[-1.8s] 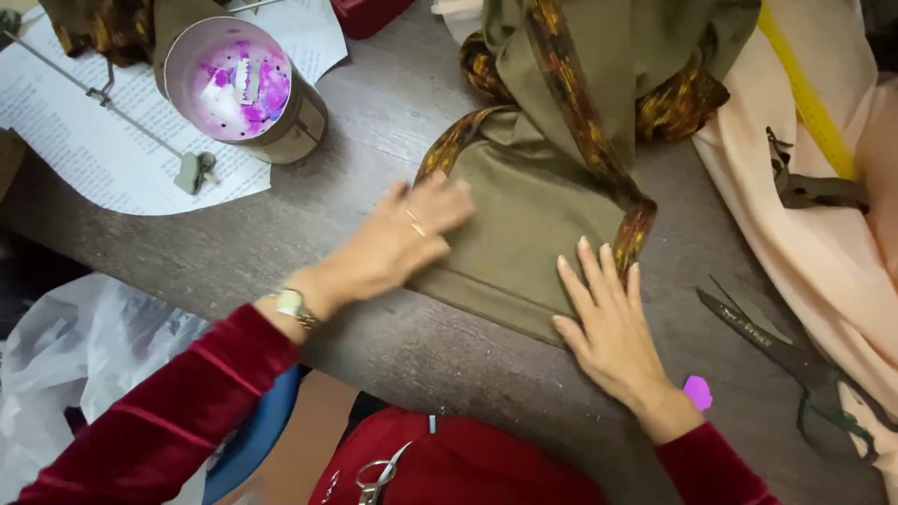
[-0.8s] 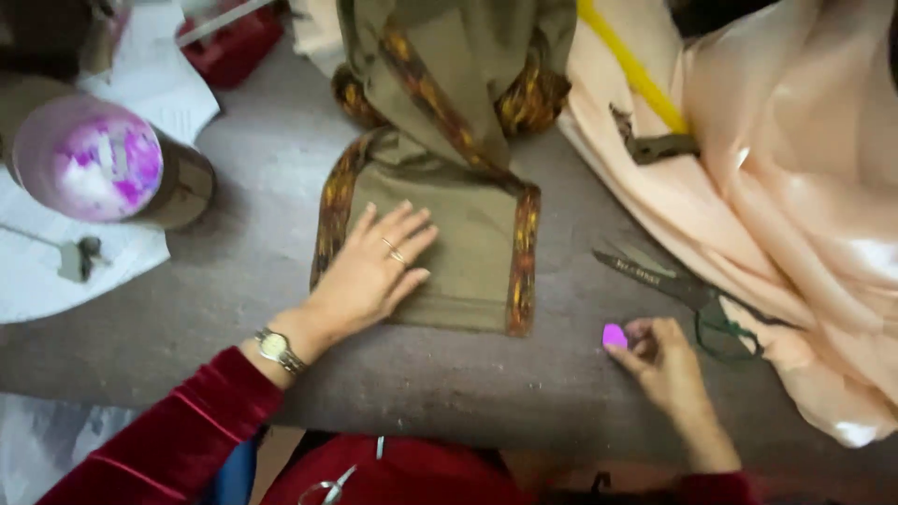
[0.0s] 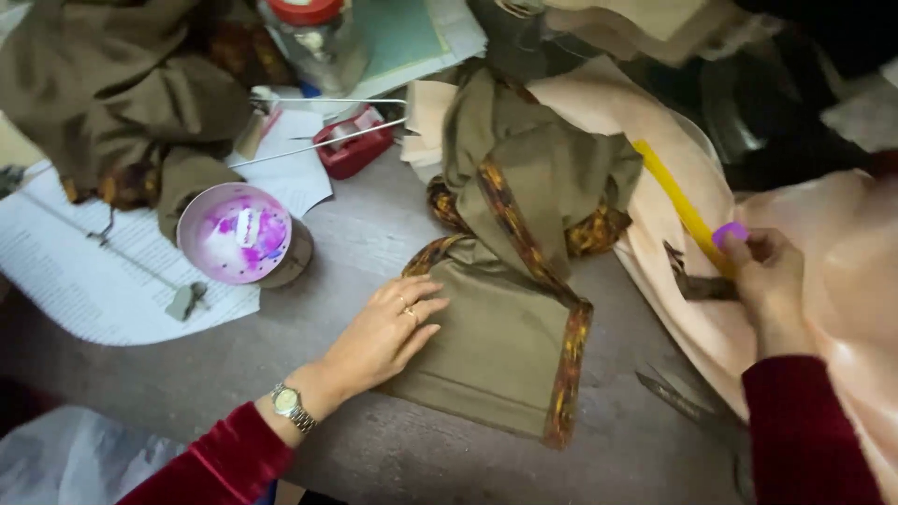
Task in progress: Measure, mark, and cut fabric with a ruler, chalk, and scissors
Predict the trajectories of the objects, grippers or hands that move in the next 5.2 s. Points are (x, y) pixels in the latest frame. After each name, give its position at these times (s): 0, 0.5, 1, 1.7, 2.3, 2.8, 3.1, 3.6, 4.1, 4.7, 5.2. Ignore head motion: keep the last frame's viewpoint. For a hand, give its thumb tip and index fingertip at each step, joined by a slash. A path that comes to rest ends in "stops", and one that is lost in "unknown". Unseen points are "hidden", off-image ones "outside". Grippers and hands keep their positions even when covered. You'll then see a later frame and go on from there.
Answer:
purple tailor's chalk: (730, 236) (708, 221) (610, 268) (419, 348) (388, 297) (370, 326) (365, 320) (374, 294) (365, 304) (359, 326) (364, 332)
yellow ruler: (690, 217) (685, 221) (579, 280) outside outside outside outside outside outside outside outside
left hand: (438, 327)/(448, 302) (456, 311)/(458, 286) (533, 234)/(557, 210) (454, 435)/(430, 378) (307, 466)/(301, 429) (301, 481)/(299, 441) (299, 486)/(290, 438) (300, 485)/(290, 437) (304, 483)/(293, 437) (306, 483)/(294, 437) (312, 482)/(302, 435)
right hand: (725, 234)/(732, 238) (708, 220)/(705, 215) (606, 265)/(596, 259) (426, 329)/(425, 317) (406, 281)/(401, 270) (396, 299)/(393, 293) (385, 299)/(389, 298) (399, 287)/(398, 273) (388, 292)/(394, 285) (376, 317)/(381, 315) (374, 324)/(396, 325)

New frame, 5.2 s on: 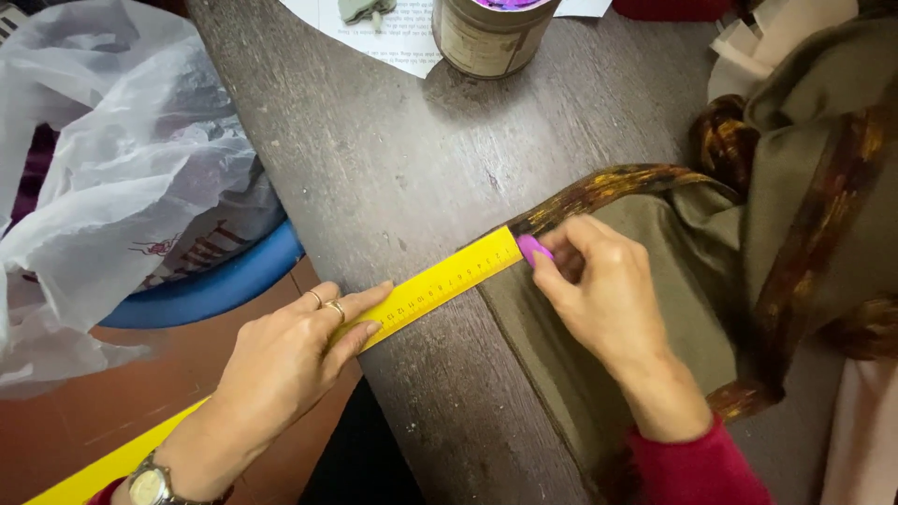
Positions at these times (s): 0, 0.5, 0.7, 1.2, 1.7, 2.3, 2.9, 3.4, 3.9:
purple tailor's chalk: (535, 251) (657, 322) (675, 346) (687, 373) (664, 379) (661, 378) (649, 381) (653, 374) (646, 371)
yellow ruler: (257, 383) (461, 370) (518, 411) (537, 423) (524, 411) (524, 412) (519, 413) stops
left hand: (367, 330)/(382, 286) (420, 387)/(443, 345) (464, 435)/(489, 391) (477, 453)/(502, 410) (465, 444)/(489, 399) stops
right hand: (530, 251)/(548, 268) (663, 329)/(671, 331) (678, 354)/(688, 357) (689, 384)/(700, 388) (669, 389)/(674, 387) (664, 386)/(669, 387) (653, 391)/(654, 387) (656, 381)/(656, 378) (651, 379)/(649, 375)

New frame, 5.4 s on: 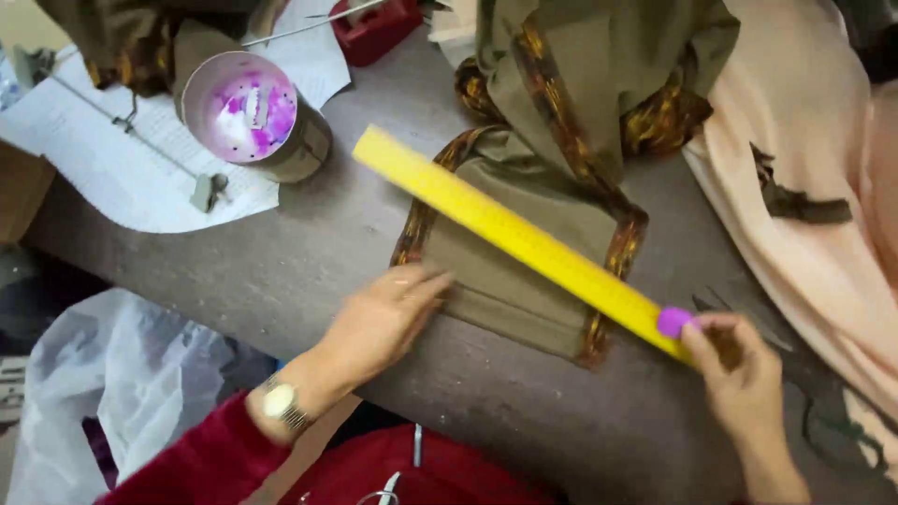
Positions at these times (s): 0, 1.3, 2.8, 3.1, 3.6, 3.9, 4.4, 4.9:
purple tailor's chalk: (676, 323) (710, 367) (769, 403) (795, 398) (782, 392) stops
yellow ruler: (530, 245) (529, 324) (536, 331) (544, 327) stops
left hand: (438, 307)/(450, 281) (389, 297)/(399, 258) (338, 250)/(327, 257) (336, 237)/(323, 246) (344, 234)/(332, 245) stops
right hand: (685, 336)/(687, 331) (719, 382)/(727, 380) (779, 411)/(783, 418) (802, 405)/(806, 413) (792, 396)/(795, 404) stops

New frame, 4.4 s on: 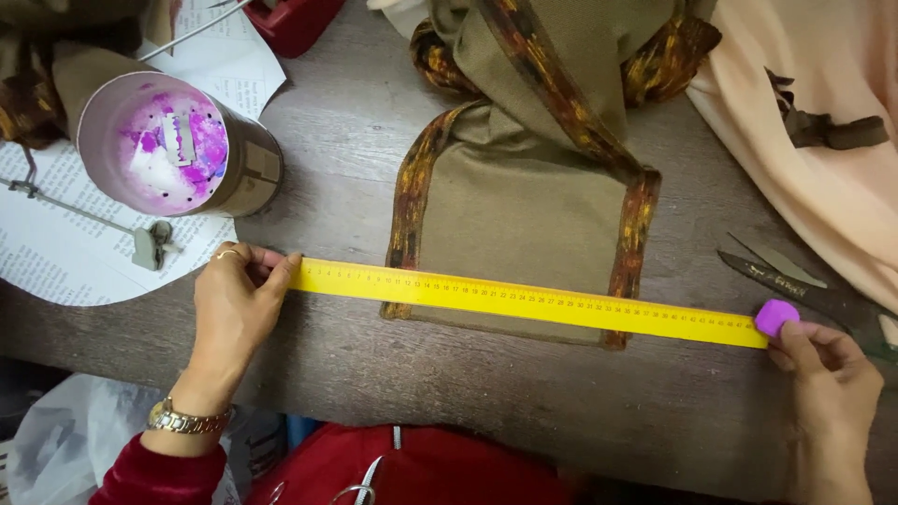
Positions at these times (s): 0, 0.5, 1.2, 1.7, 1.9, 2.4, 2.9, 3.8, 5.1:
purple tailor's chalk: (776, 318) (778, 319) (781, 321) (772, 321) (773, 323) (771, 323) (772, 324) (774, 318) (685, 268)
yellow ruler: (526, 302) (525, 302) (522, 305) (521, 304) (524, 306) (523, 304) (524, 304) (520, 297) (500, 294)
left hand: (295, 257)/(284, 272) (293, 257)/(282, 272) (291, 257)/(281, 273) (290, 258)/(280, 273) (291, 260)/(280, 276) (292, 259)/(283, 269) (298, 262)/(278, 262) (459, 347)/(459, 299) (491, 349)/(498, 297)
right hand: (788, 321)/(792, 328) (788, 321)/(794, 328) (794, 326)/(795, 333) (784, 323)/(789, 329) (782, 323)/(788, 330) (784, 325)/(790, 331) (786, 328)/(790, 333) (787, 322)/(793, 327) (695, 280)/(705, 276)

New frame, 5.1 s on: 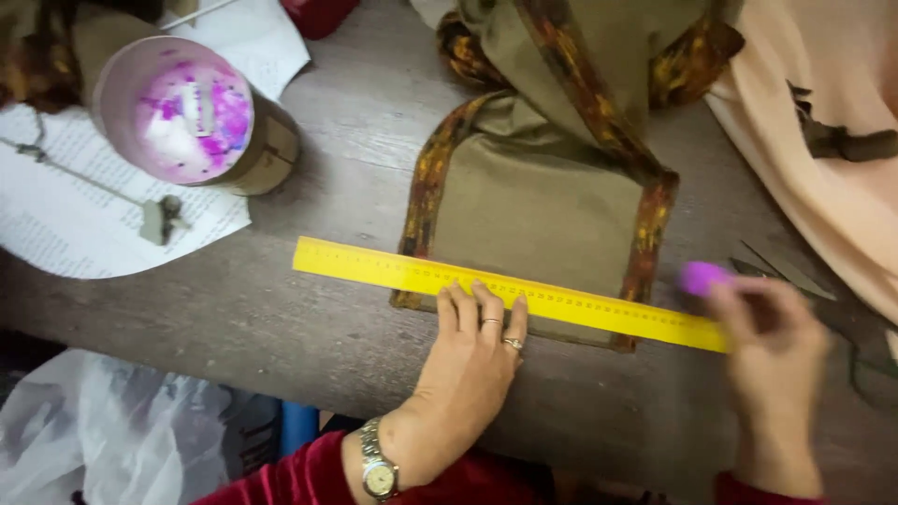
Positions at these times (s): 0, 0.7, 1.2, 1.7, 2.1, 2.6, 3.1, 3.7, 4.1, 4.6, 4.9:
purple tailor's chalk: (704, 279) (783, 328) (786, 332) (503, 259) (406, 249) (461, 260) (607, 285) (627, 297) (666, 310) (642, 333) (646, 338)
yellow ruler: (522, 296) (529, 299) (527, 297) (545, 298) (535, 298) (536, 296) (526, 292) (520, 299) (525, 300) (536, 306) (542, 312)
left hand: (512, 350)/(520, 299) (483, 347)/(502, 298) (487, 344)/(505, 297) (504, 337)/(513, 293) (519, 346)/(531, 326) (522, 342)/(547, 305) (533, 338)/(555, 300) (539, 339)/(585, 300) (536, 334)/(586, 299) (466, 308)/(466, 309) (485, 301)/(494, 299)
right hand: (715, 291)/(725, 288) (797, 332)/(800, 341) (799, 337)/(801, 346) (514, 259)/(518, 260) (410, 248)/(410, 248) (467, 266)/(476, 266) (605, 292)/(621, 289) (634, 305)/(634, 299) (683, 325)/(681, 319) (652, 347)/(650, 335) (654, 350)/(649, 338)

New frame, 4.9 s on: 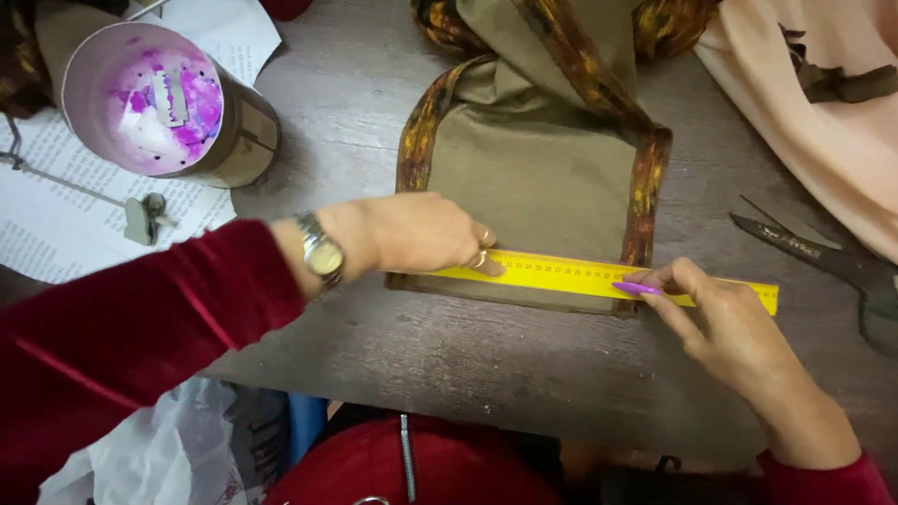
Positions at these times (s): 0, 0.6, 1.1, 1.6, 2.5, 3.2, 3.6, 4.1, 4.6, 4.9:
purple tailor's chalk: (637, 289) (404, 289) (385, 280) (415, 284) (516, 303) (604, 317) (592, 316) (632, 321) (666, 322) (711, 239)
yellow ruler: (529, 271) (538, 272) (536, 273) (534, 274) (533, 281) (519, 281) (514, 281) (512, 281) (512, 280) (520, 269)
left hand: (471, 264)/(481, 263) (447, 250)/(518, 278) (456, 241)/(525, 281) (447, 249)/(522, 281) (489, 258)/(538, 276) (514, 267)/(557, 297) (547, 286)/(595, 301) (553, 286)/(596, 305) (568, 282)/(608, 303) (554, 265)/(602, 279)
right hand: (646, 300)/(640, 289) (416, 303)/(410, 297) (391, 297)/(388, 289) (417, 307)/(421, 304) (528, 326)/(522, 318) (618, 338)/(606, 321) (602, 331)/(597, 319) (650, 345)/(642, 325) (682, 345)/(677, 328) (723, 253)/(730, 240)

